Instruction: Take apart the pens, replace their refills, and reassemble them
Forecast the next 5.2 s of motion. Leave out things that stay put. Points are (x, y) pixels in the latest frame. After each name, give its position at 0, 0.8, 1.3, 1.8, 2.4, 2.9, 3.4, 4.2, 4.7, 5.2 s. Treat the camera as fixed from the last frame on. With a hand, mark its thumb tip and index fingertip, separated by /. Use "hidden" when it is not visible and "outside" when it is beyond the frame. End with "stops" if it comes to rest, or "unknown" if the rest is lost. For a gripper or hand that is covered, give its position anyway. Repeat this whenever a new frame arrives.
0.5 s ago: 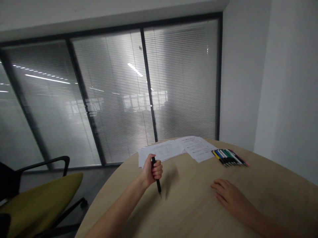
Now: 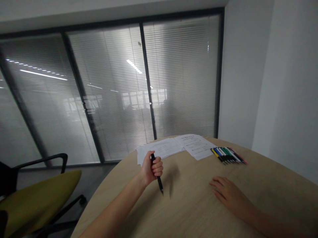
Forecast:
black pen barrel: (157, 173) (159, 174) (160, 176) (165, 178) (187, 188) (194, 189) (200, 184) stops
left hand: (156, 150)/(152, 163) (157, 151)/(153, 164) (160, 152)/(156, 165) (158, 150)/(159, 168) (190, 181)/(188, 176) (193, 181)/(187, 180) (191, 188)/(188, 188) (191, 188)/(190, 191) (188, 181)/(187, 193) (189, 182)/(186, 192)
right hand: (215, 190)/(209, 185) (213, 191)/(208, 184) (214, 191)/(208, 184) (213, 191)/(208, 184) (210, 202)/(201, 195) (208, 204)/(206, 208) (215, 181)/(219, 191) stops

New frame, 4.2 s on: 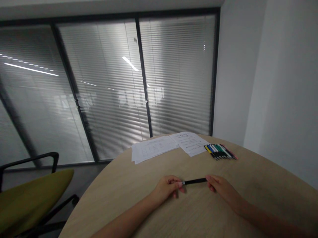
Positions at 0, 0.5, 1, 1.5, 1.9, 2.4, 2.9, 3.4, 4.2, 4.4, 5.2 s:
black pen barrel: (192, 182) (190, 181) (191, 181) (189, 179) (190, 180) (188, 179) (189, 181) (189, 180) (189, 180) (188, 179) (182, 171)
left hand: (183, 184)/(183, 186) (180, 177)/(179, 188) (182, 178)/(178, 187) (178, 173)/(176, 179) (179, 174)/(176, 180) (177, 172)/(175, 179) (178, 173)/(176, 179) (177, 173)/(175, 179) (178, 173)/(176, 179) (177, 172)/(175, 179) (171, 168)/(170, 175)
right hand: (206, 176)/(210, 189) (205, 179)/(208, 188) (206, 177)/(210, 188) (205, 179)/(204, 180) (205, 177)/(208, 190) (204, 180)/(202, 180) (205, 179)/(206, 187) (204, 183)/(203, 181) (205, 181)/(203, 176) (205, 181)/(203, 176) (215, 174)/(210, 175)

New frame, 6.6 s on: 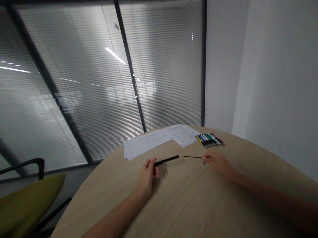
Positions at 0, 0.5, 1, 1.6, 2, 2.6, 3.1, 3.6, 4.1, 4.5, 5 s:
black pen barrel: (166, 160) (176, 168) (173, 162) (184, 175) (184, 177) stops
thin pen refill: (193, 157) (193, 153) (193, 157) (187, 164) (187, 165) (186, 168) (186, 170) (178, 162) (175, 166) (178, 168) (178, 168)
left hand: (155, 158)/(157, 161) (168, 164)/(165, 163) (163, 162)/(163, 167) (171, 168)/(172, 166) (175, 175)/(174, 173) (176, 180)/(176, 179) (174, 173)/(174, 176) (167, 166)/(168, 169) (165, 170)/(167, 172) (166, 171)/(167, 165) (178, 184)/(179, 178)
right hand: (204, 158)/(205, 162) (205, 157)/(205, 160) (205, 158)/(205, 161) (200, 164)/(201, 168) (199, 166)/(200, 169) (199, 168)/(199, 171) (198, 169)/(199, 172) (202, 164)/(202, 166) (204, 165)/(204, 167) (201, 167)/(201, 168) (197, 178)/(194, 178)

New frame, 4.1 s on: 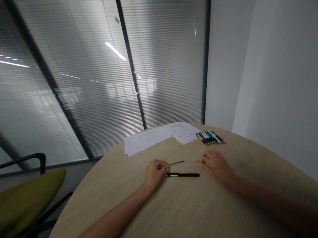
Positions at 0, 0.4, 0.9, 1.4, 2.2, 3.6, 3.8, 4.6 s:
black pen barrel: (183, 175) (183, 175) (184, 175) (184, 167) (169, 153) (187, 177) (186, 177) (180, 171)
short black pen cap: hidden hidden hidden hidden (192, 162) (175, 164) stops
left hand: (165, 167)/(167, 168) (166, 167)/(166, 162) (177, 180)/(179, 174) (173, 172)/(175, 169) (164, 160)/(167, 165) (173, 173)/(178, 172) (169, 171)/(175, 170) (164, 167)/(170, 166)
right hand: (203, 162)/(203, 164) (201, 164)/(200, 165) (197, 174)/(194, 175) (198, 166)/(197, 166) (196, 161)/(194, 162) (195, 171)/(191, 177) (193, 174)/(190, 182) unknown

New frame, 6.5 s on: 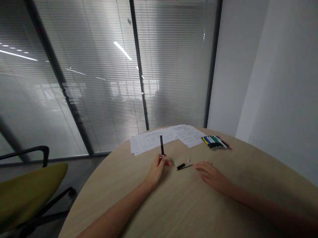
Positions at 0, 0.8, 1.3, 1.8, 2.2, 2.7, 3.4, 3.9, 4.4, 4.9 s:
black pen barrel: (162, 147) (181, 176) (187, 166) (184, 162) (184, 166) (184, 165) (186, 168) (187, 170) (178, 159) (175, 163)
white plastic pen plunger: (189, 161) (189, 161) (189, 161) (196, 161) (204, 162) (201, 166) (202, 167) hidden hidden hidden
left hand: (165, 158)/(167, 157) (177, 173)/(180, 173) (179, 171)/(179, 170) (174, 170)/(175, 167) (172, 168)/(174, 166) (172, 168)/(174, 166) (175, 171)/(176, 169) (176, 173)/(177, 172) (174, 167)/(174, 164) (174, 166)/(175, 165)
right hand: (202, 175)/(194, 169) (197, 170)/(189, 165) (189, 162)/(187, 162) (190, 160)/(189, 160) (207, 164)/(206, 165) (205, 167)/(203, 168) (204, 168)/(203, 169) (204, 171)/(201, 171) (204, 170)/(199, 167) (202, 172)/(197, 171)

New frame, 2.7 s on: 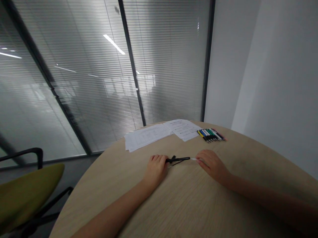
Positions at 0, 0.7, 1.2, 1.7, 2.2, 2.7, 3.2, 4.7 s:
black pen barrel: (178, 159) (180, 162) (181, 164) (172, 153) (168, 157) (170, 158) (163, 147) (174, 157)
thin pen refill: (178, 163) (178, 163) (178, 163) (178, 163) (178, 163) (178, 163) (177, 164) (194, 154)
left hand: (166, 163)/(168, 161) (169, 166)/(170, 164) (170, 167)/(171, 166) (168, 161)/(168, 159) (167, 161)/(169, 159) (168, 162)/(170, 159) (163, 157)/(163, 155) (165, 162)/(168, 160)
right hand: (198, 160)/(196, 161) (197, 161)/(196, 162) (197, 164)/(195, 164) (198, 163)/(193, 160) (196, 165)/(191, 164) (196, 165)/(191, 164) (185, 161)/(182, 163) (204, 155)/(203, 157)

